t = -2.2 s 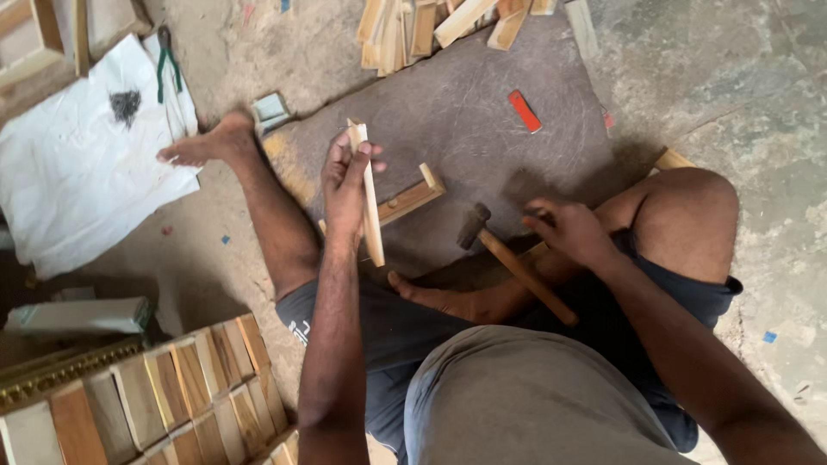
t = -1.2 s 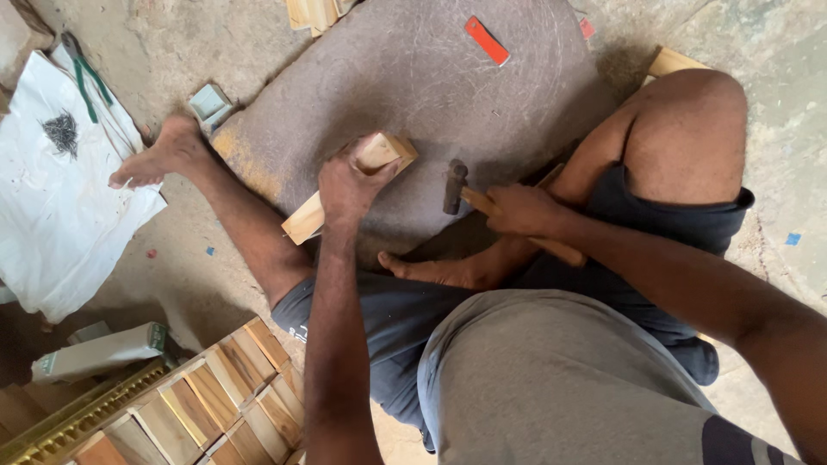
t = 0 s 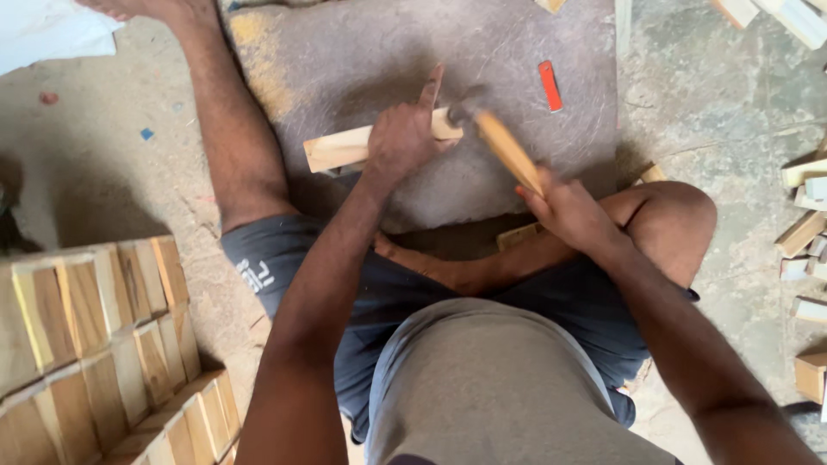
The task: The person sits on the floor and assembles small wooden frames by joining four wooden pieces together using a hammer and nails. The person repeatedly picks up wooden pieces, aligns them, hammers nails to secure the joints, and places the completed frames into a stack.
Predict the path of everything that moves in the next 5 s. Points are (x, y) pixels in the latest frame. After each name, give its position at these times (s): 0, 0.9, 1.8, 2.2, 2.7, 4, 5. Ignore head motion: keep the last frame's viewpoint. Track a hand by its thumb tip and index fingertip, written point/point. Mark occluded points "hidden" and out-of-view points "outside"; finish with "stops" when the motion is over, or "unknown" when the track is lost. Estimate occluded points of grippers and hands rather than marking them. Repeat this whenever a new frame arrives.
hammer with wooden handle: (507, 149) (513, 193) (506, 182) (484, 194) (555, 203) (506, 212) (479, 212)
small rectangular wooden frame: (377, 146) (388, 144) (396, 140) (403, 137) (412, 138) (401, 162) (409, 208)
long light wooden slat: (380, 141) (387, 143) (394, 136) (399, 135) (408, 136) (397, 159) hidden
left hand: (457, 141)/(435, 63) (342, 150)/(315, 126) (457, 155)/(453, 118) (461, 154)/(461, 117) (465, 152)/(465, 116) (469, 152)/(468, 138) (387, 208)/(344, 171)
right hand: (528, 185)/(542, 169) (512, 223)/(521, 229) (507, 228)/(509, 230) (497, 237)/(497, 235) (562, 255)/(570, 230) (519, 236)/(542, 208) (470, 265)/(464, 204)

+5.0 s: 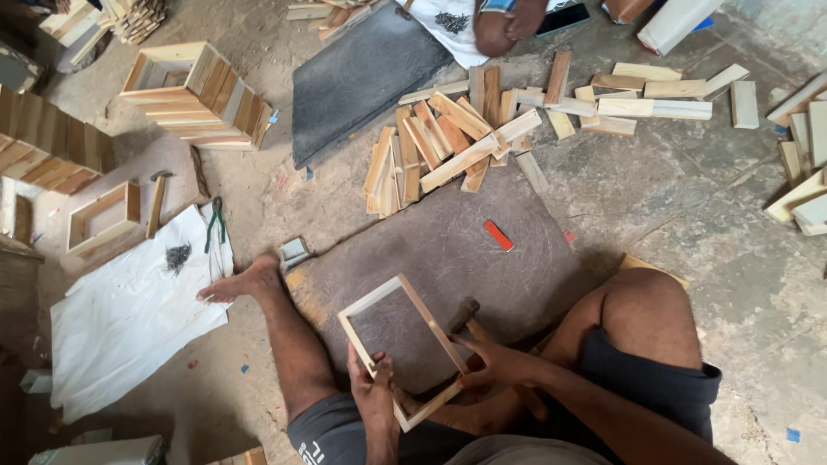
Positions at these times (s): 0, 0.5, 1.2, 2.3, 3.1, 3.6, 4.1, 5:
small rectangular wooden frame: (402, 351) (399, 356) outside outside hidden hidden hidden hidden
left hand: (390, 359)/(353, 340) (396, 373)/(348, 349) outside outside (430, 362)/(426, 344) (431, 362)/(427, 346) (422, 359)/(419, 342) (268, 242)/(210, 261)
right hand: (462, 383)/(450, 335) (457, 391)/(444, 336) (451, 359)/(444, 340) (439, 404)/(432, 390) (496, 446)/(492, 438) (474, 443)/(478, 432) (496, 445)/(498, 444) (518, 163)/(511, 131)

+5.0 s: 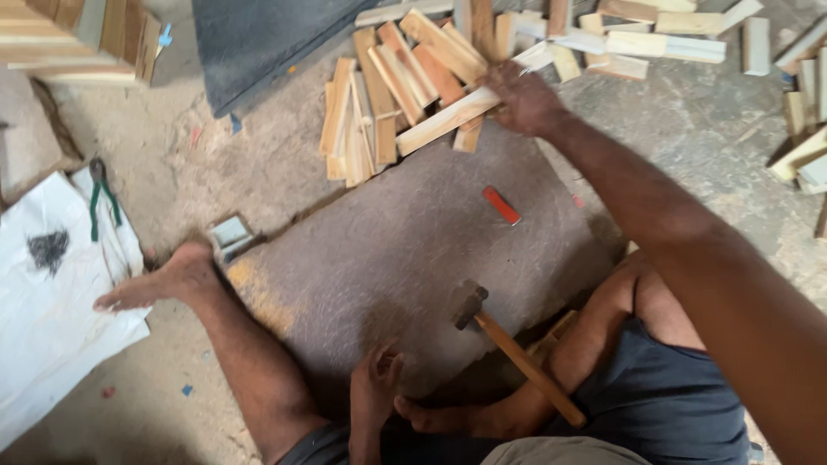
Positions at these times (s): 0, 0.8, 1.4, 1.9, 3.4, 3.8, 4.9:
long pale wooden slat with nails: (448, 120) (457, 328) (421, 293) (412, 308) (409, 297) (415, 295) (377, 363)
bunch of short wooden pieces: (640, 36) (640, 36) (635, 74) (631, 102) (617, 190) (617, 190) hidden
left hand: (186, 243)/(103, 278) (457, 328)/(444, 322) (440, 298)/(427, 298) (430, 307)/(418, 306) (432, 305)/(423, 300) (433, 300)/(425, 293) (361, 327)/(375, 303)
right hand: (493, 118)/(486, 77) (518, 268)/(489, 224) unknown

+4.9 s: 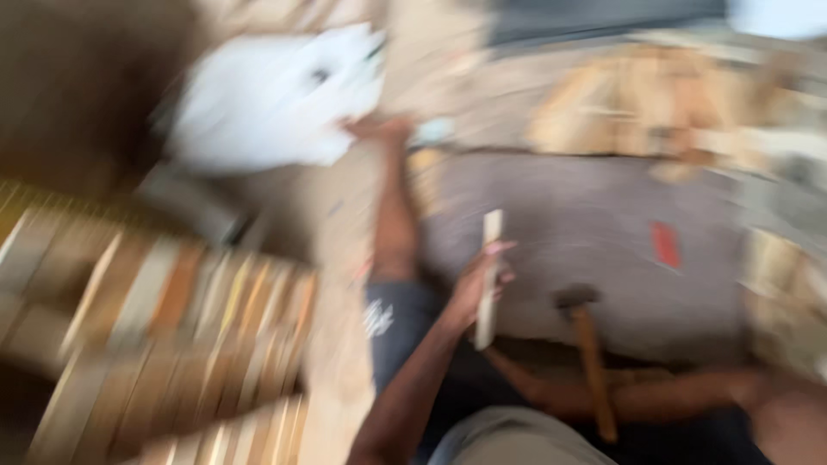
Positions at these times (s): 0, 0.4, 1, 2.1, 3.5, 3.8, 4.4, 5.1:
long pale wooden slat with nails: (488, 279) (554, 270) (556, 254) (557, 252) (585, 270) (580, 271) (581, 263) (582, 259)
left hand: (495, 251)/(513, 248) (559, 252)/(559, 243) (558, 258)/(550, 251) (543, 240)/(543, 223) (276, 320)/(247, 318) (173, 391)/(93, 407) (175, 393)/(101, 408) (162, 391)/(75, 414)

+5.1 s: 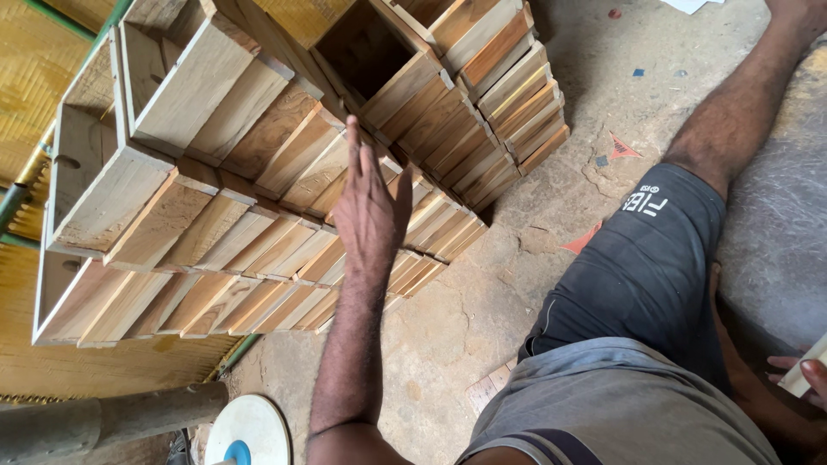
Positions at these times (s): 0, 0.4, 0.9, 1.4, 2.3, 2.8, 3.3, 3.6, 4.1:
long pale wooden slat with nails: (806, 368) (796, 362) (801, 379) (752, 356) (716, 367) (735, 367) (740, 352) (755, 352) (763, 347)
left hand: (408, 169)/(358, 141) (379, 133)/(338, 102) (365, 76)/(322, 51) (750, 334)/(763, 310) (749, 318)/(763, 339) (756, 301)/(789, 328) (764, 286)/(802, 309) (773, 287)/(801, 296) (778, 284)/(807, 294)
right hand: (790, 346)/(760, 357) (772, 347)/(751, 359) (768, 368)/(755, 379) (702, 411)/(690, 395) outside outside outside outside outside

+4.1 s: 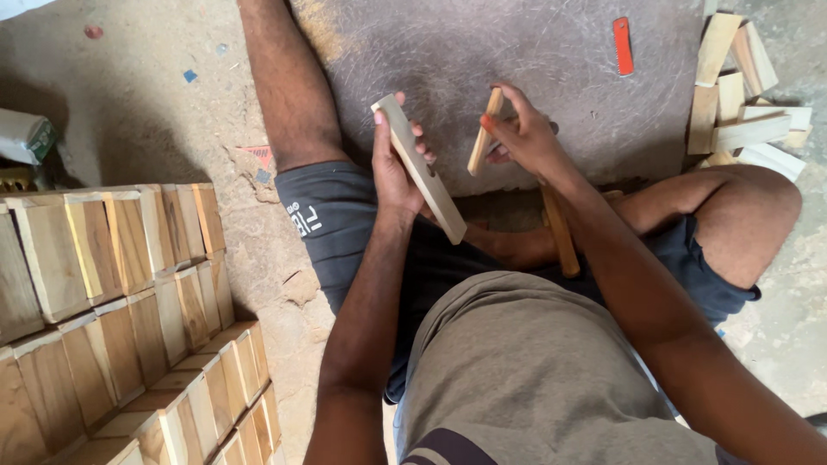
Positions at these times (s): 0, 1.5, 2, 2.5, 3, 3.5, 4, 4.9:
hammer with wooden handle: (558, 222) (558, 222) (560, 200) (551, 156) (555, 156) (564, 227) stops
long pale wooden slat with nails: (420, 168) (446, 127) (427, 130) (416, 122) (409, 122) (450, 159) (435, 174) (446, 180)
short brown wooden piece: (485, 130) (502, 127) hidden hidden hidden (408, 92) (396, 110) (410, 117)
short pale wooden piece: (716, 49) (716, 49) (716, 49) (716, 49) (716, 49) (716, 49) outside (593, 137)
left hand: (376, 117)/(400, 96) (506, 145)/(510, 103) (494, 144)/(492, 108) (490, 140)/(487, 102) (485, 131)/(477, 94) (404, 116)/(386, 128) (393, 133)/(377, 133) (470, 202)/(476, 167)
right hand: (486, 121)/(503, 87) (498, 148)/(505, 108) (551, 209)/(557, 202) (575, 201)/(585, 191) (577, 208)/(583, 197) (673, 163)/(676, 154) (809, 64)/(815, 74) (591, 173)/(624, 124)

